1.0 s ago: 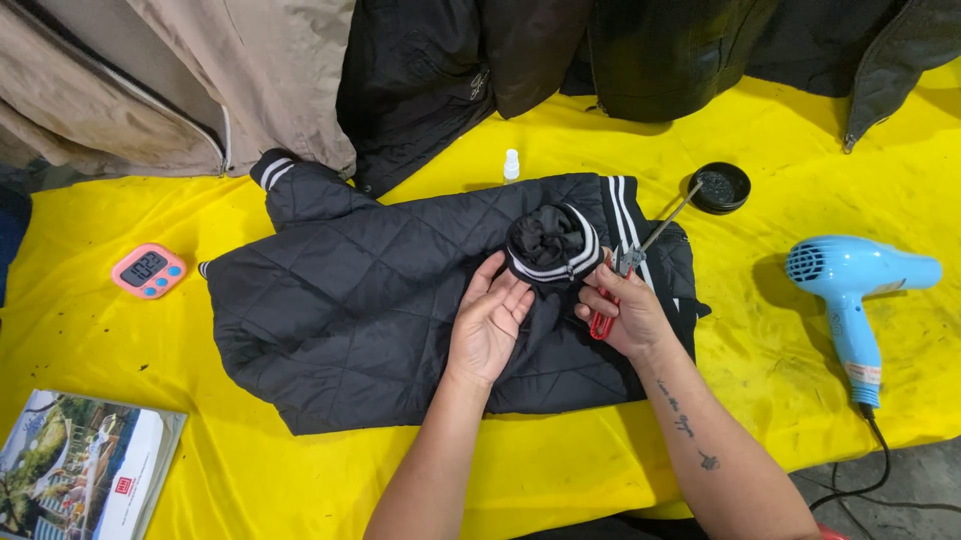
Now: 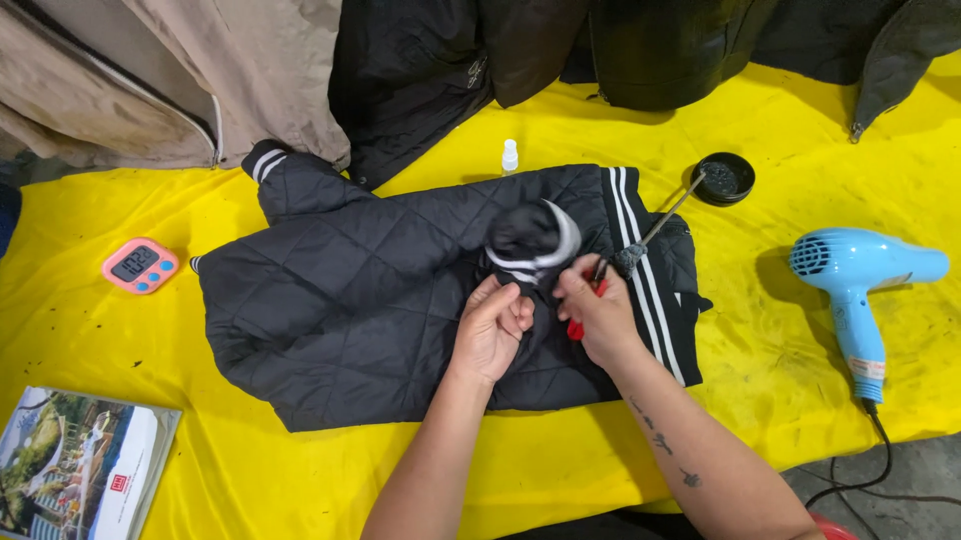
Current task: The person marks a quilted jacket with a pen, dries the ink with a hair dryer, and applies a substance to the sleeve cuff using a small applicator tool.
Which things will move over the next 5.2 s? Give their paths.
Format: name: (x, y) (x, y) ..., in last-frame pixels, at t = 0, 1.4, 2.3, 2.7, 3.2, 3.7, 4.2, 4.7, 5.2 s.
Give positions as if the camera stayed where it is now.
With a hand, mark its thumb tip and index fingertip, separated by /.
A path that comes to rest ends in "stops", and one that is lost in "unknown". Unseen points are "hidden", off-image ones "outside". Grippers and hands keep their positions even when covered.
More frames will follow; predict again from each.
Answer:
red thread snips: (584, 309) (575, 307) (608, 300) (601, 303) (609, 289) (731, 281) (741, 317) stops
long thin applicator stick with gray tip: (662, 222) (662, 222) (662, 222) (662, 222) (662, 222) (662, 222) (671, 212) (763, 218) (770, 271)
left hand: (520, 288)/(520, 288) (536, 289)/(532, 289) (550, 296)/(549, 294) (531, 294)/(525, 287) (523, 304)/(510, 298) (533, 300)/(515, 270) (560, 321)/(555, 280) (576, 334)/(573, 290) (579, 331)/(587, 305)
right hand: (572, 270)/(574, 273) (547, 295)/(555, 268) (569, 287)/(590, 254) (557, 299)/(571, 266) (584, 277)/(591, 263) (692, 252)/(710, 245) (630, 253)/(651, 237) (649, 287)/(715, 232) (647, 292)/(655, 267)

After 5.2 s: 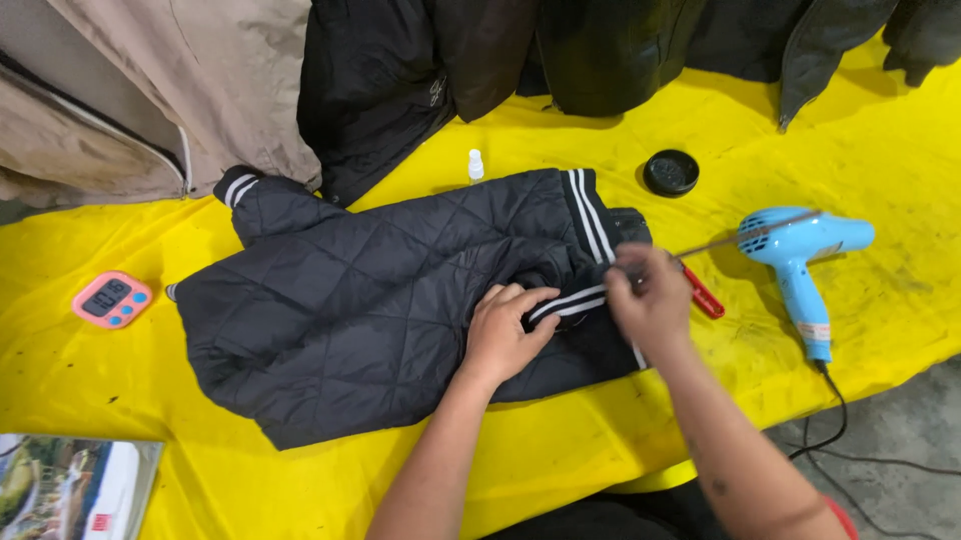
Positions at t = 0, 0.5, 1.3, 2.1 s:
long thin applicator stick with gray tip: (715, 245) (669, 264) (716, 276) (712, 247)
right hand: (610, 274)/(614, 249) (573, 296)/(571, 289) (590, 288)/(588, 280) (606, 266)/(609, 263)

